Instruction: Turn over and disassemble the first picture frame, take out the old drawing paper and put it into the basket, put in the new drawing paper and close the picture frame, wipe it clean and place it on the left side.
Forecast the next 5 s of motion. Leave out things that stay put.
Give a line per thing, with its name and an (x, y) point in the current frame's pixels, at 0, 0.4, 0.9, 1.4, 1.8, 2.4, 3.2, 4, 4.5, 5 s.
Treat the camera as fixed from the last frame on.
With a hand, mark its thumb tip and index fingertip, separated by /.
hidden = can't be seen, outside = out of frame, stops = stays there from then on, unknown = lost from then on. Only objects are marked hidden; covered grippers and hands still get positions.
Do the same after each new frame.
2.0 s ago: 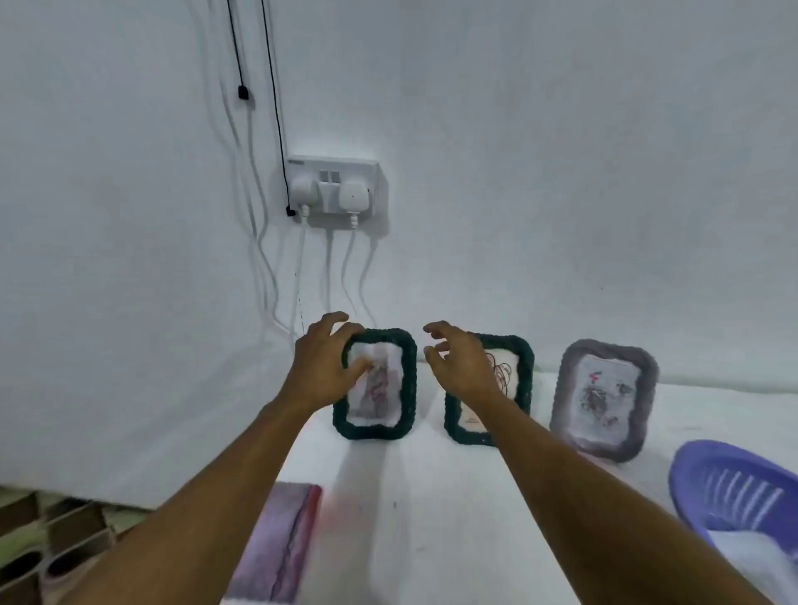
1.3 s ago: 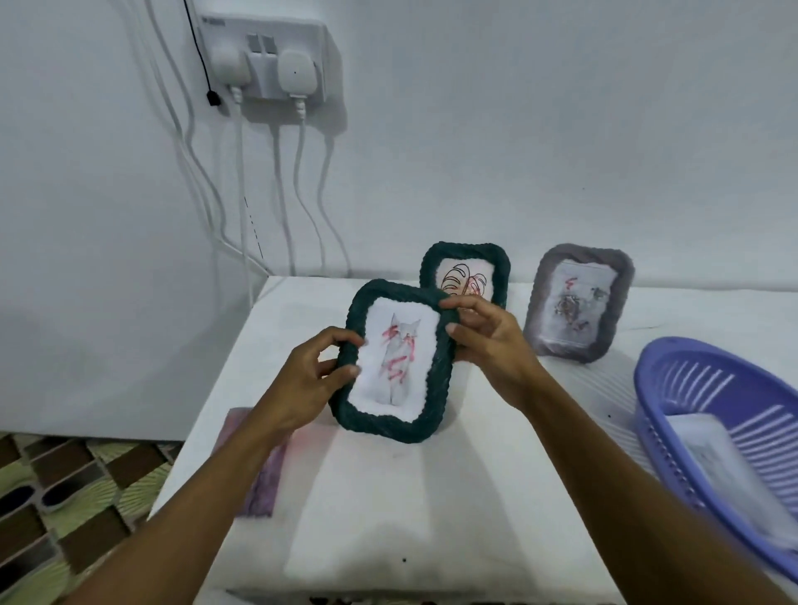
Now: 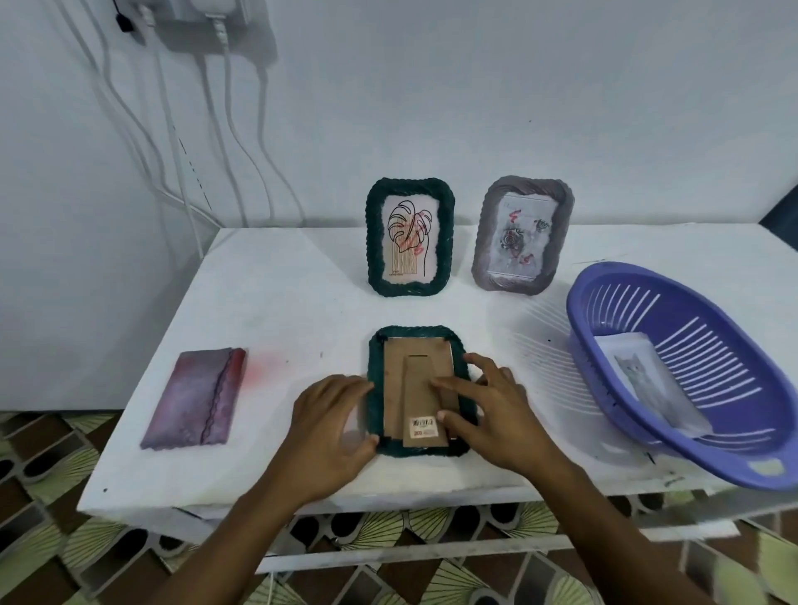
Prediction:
brown cardboard frame backing: (418, 389) (421, 390) (420, 390) (420, 389) (419, 390) (419, 389) (360, 367) (297, 385) stops
faded drawing paper: hidden hidden hidden hidden hidden hidden (405, 382) (390, 380) (397, 370) (533, 372)
left hand: (378, 434)/(376, 383) (381, 337)/(383, 321) (385, 331)/(380, 305) (393, 460)/(389, 430) (392, 453)/(391, 438) (446, 410)/(421, 362) (374, 382)/(353, 336) (379, 384)/(347, 381) (384, 361)/(381, 313) (531, 375)/(526, 337)
right hand: (442, 411)/(435, 377) (450, 339)/(445, 318) (444, 332)/(447, 316) (462, 455)/(459, 430) (460, 457)/(456, 437) (466, 391)/(459, 376) (466, 393)/(459, 375) (469, 391)/(461, 374) (479, 375)/(470, 356) (610, 342)/(594, 320)

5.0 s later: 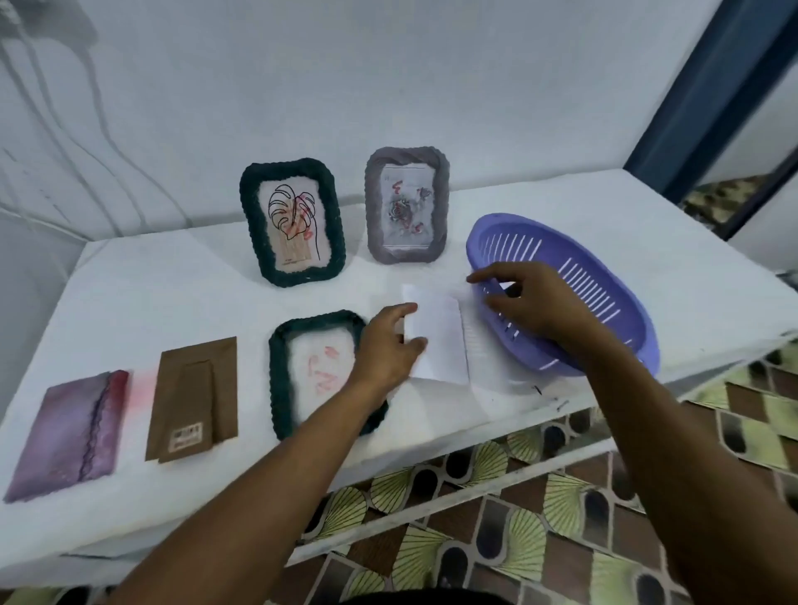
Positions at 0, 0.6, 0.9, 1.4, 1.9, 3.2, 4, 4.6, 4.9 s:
brown cardboard frame backing: (193, 399) (193, 399) (193, 399) (193, 399) (193, 399) (200, 395) (291, 345) (331, 371) (329, 374)
faded drawing paper: (435, 334) (472, 347) stops
gray cat drawing paper: (530, 327) (530, 327) (532, 336) (503, 267) (316, 371) (299, 393) (299, 393) hidden hidden
left hand: (425, 338)/(418, 303) (450, 313)/(437, 293) (492, 312)/(473, 281) (451, 286)/(430, 256) (303, 359)/(303, 334) (229, 397)/(184, 377) (298, 348)/(264, 320) (294, 371)/(291, 342) (294, 374)/(290, 348)
right hand: (485, 294)/(469, 276) (511, 289)/(503, 275) (493, 319)/(500, 297) (491, 238)/(492, 210) (349, 341)/(348, 328) (353, 341)/(358, 321) (313, 325)/(308, 305) (349, 340)/(341, 328) (349, 350)/(341, 335)

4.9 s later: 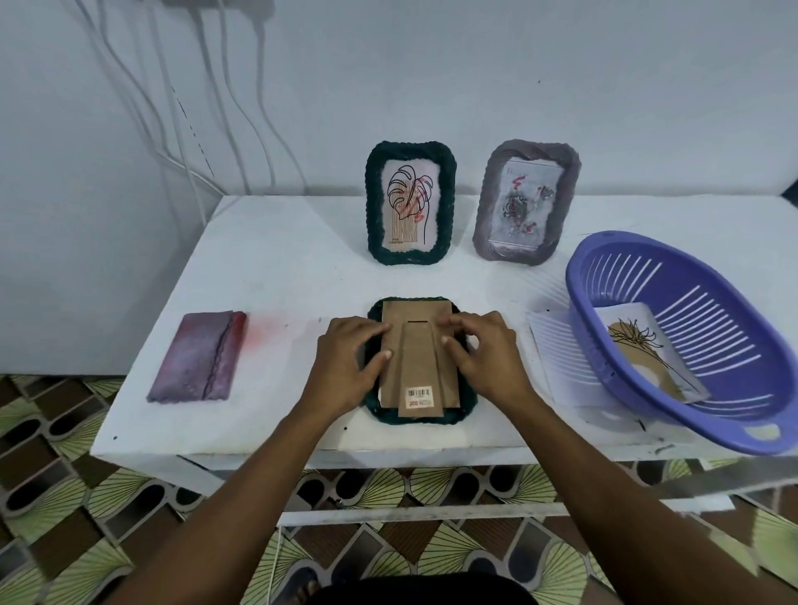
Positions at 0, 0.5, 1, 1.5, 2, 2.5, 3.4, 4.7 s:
green woven picture frame: (420, 361) (417, 359) (418, 358) (417, 359) (413, 357) (376, 352) (286, 324) (359, 362)
brown cardboard frame backing: (418, 357) (417, 358) (418, 357) (417, 358) (412, 357) (375, 351) hidden hidden
gray cat drawing paper: hidden hidden hidden hidden hidden hidden (281, 326) (357, 359)
folded purple cloth: (198, 357) (198, 357) (198, 357) (198, 357) (198, 357) (198, 357) (198, 357) (328, 331)
left hand: (389, 348)/(388, 323) (387, 343)/(383, 321) (390, 320)/(390, 304) (382, 406)/(386, 358) (384, 401)/(381, 363) (368, 355)/(364, 320) (270, 321)/(280, 289) (325, 338)/(342, 313)
right hand: (444, 337)/(438, 321) (443, 339)/(440, 327) (445, 313)/(443, 302) (454, 398)/(446, 360) (445, 401)/(437, 361) (443, 353)/(443, 327) (388, 343)/(378, 323) (403, 354)/(406, 330)

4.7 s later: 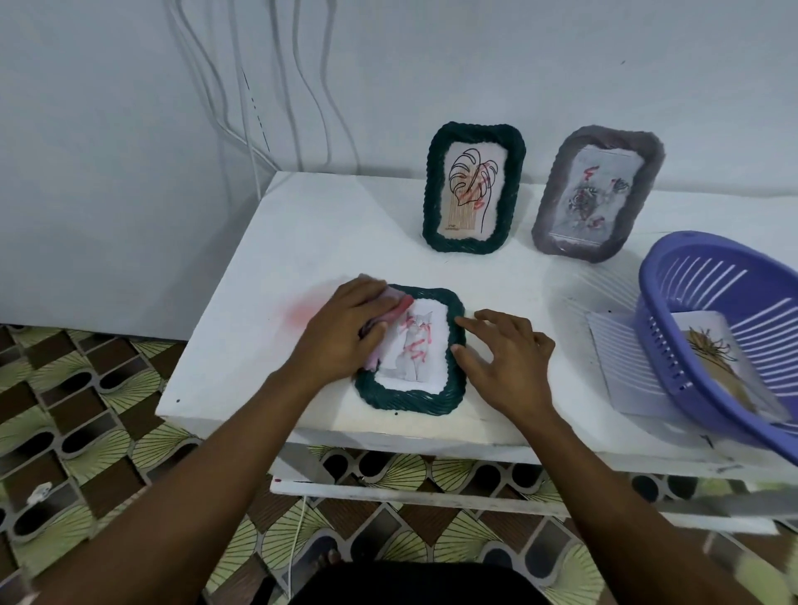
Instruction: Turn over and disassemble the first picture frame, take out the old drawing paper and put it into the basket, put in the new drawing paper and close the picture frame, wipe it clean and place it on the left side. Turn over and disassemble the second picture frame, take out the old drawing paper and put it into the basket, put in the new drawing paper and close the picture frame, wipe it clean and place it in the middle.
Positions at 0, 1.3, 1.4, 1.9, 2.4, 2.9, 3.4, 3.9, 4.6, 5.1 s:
green woven picture frame: (413, 349) (416, 351) (413, 349) (415, 350) (412, 329) (376, 220) (349, 184) stops
green woven picture frame: (473, 187) (473, 187) (473, 187) (473, 187) (473, 187) (473, 187) (473, 187) (473, 187) (474, 202) (471, 248)
gray cat drawing paper: (414, 347) (416, 346) (415, 346) (417, 348) (412, 328) (377, 222) (349, 187) stops
monstera leaf drawing paper: (473, 190) (473, 190) (473, 190) (473, 190) (473, 190) (473, 190) (473, 190) (473, 190) (474, 204) (469, 248)
folded purple cloth: (378, 314) (384, 387) (358, 353) (281, 330) (265, 338) stops
left hand: (381, 322)/(397, 298) (386, 382)/(407, 366) (356, 346)/(375, 325) (304, 348)/(297, 300) (383, 325)/(379, 293) (338, 231)/(356, 195) (316, 199)/(332, 156) (318, 180)/(311, 132) (438, 231)/(452, 187) (450, 279)/(449, 222)
right hand: (458, 345)/(460, 320) (461, 344)/(461, 320) (461, 344)/(461, 321) (460, 344)/(461, 320) (456, 334)/(451, 309) (419, 217)/(418, 190) (386, 183)/(377, 156) (402, 173)/(394, 153) (521, 185)/(520, 157) (528, 204)/(522, 182)

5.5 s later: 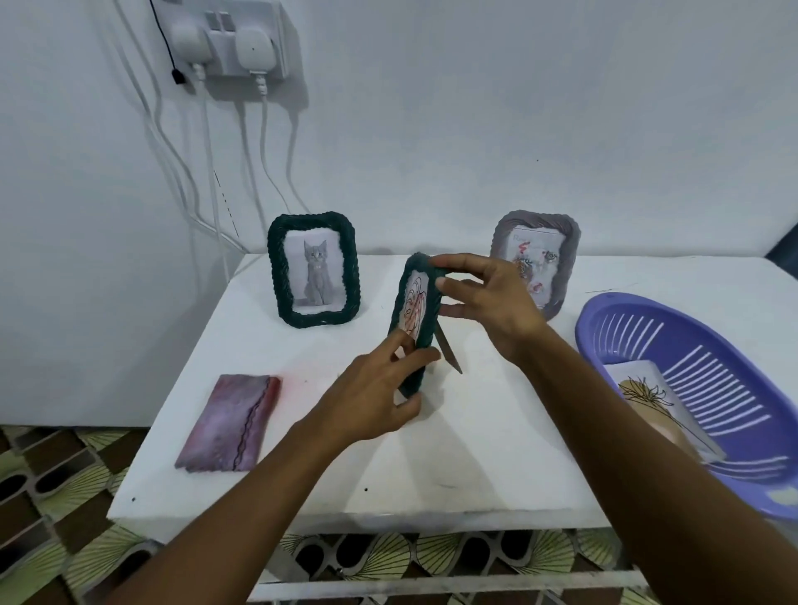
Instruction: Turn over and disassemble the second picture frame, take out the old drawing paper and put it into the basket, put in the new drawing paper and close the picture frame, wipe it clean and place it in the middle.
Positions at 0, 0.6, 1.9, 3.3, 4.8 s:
green woven picture frame: (415, 324) (425, 396) (425, 414) stops
brown cardboard frame backing: (444, 343) (425, 397) (424, 412) (423, 410) (324, 409)
monstera leaf drawing paper: (413, 312) hidden hidden hidden (423, 411)
left hand: (426, 393)/(439, 351) (387, 432)/(391, 381) (394, 354)/(391, 332) (456, 426)/(427, 381) (413, 415)/(389, 381)
right hand: (439, 281)/(430, 264) (446, 423)/(443, 390) (457, 370)/(458, 347) (464, 409)/(455, 397) (466, 407)/(463, 393)

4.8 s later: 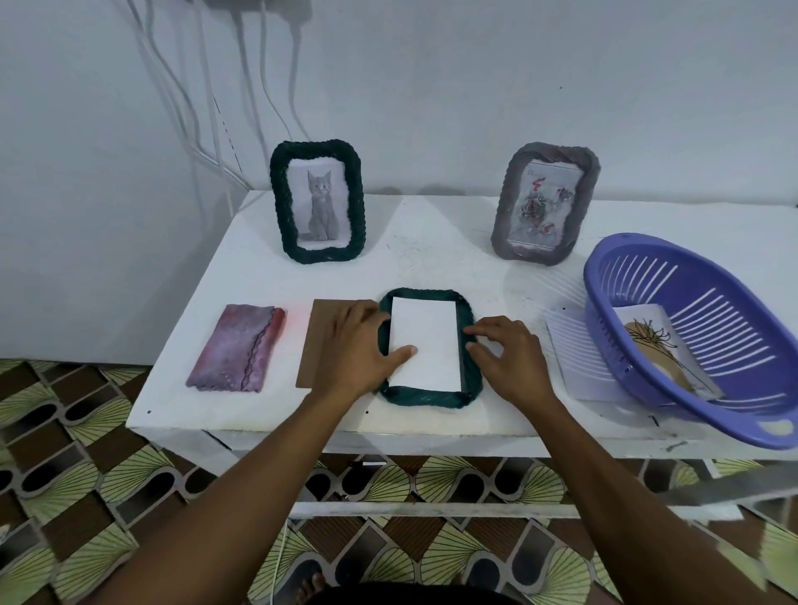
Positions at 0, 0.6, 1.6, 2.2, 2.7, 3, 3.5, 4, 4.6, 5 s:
monstera leaf drawing paper: (425, 344) (419, 345) (558, 329) (581, 357) (582, 366) stops
tan plant drawing paper: (661, 352) (661, 352) (661, 352) (661, 352) (659, 371) (662, 355) (631, 279) (434, 338) (427, 343) (426, 344)
left hand: (415, 347)/(392, 316) (410, 339)/(387, 301) (532, 332)/(546, 298) (593, 354)/(578, 300) (619, 318)/(610, 291) (612, 319)/(607, 291) (566, 272)/(561, 243) (422, 314)/(417, 290) (405, 340)/(396, 301) (405, 340)/(394, 301)
right hand: (468, 342)/(466, 329) (470, 343)/(467, 328) (638, 298)/(622, 270) (602, 313)/(593, 289) (621, 345)/(629, 322) (651, 337)/(643, 311) (627, 258)/(632, 217) (459, 324)/(458, 307) (452, 330)/(457, 312) (452, 330)/(457, 309)

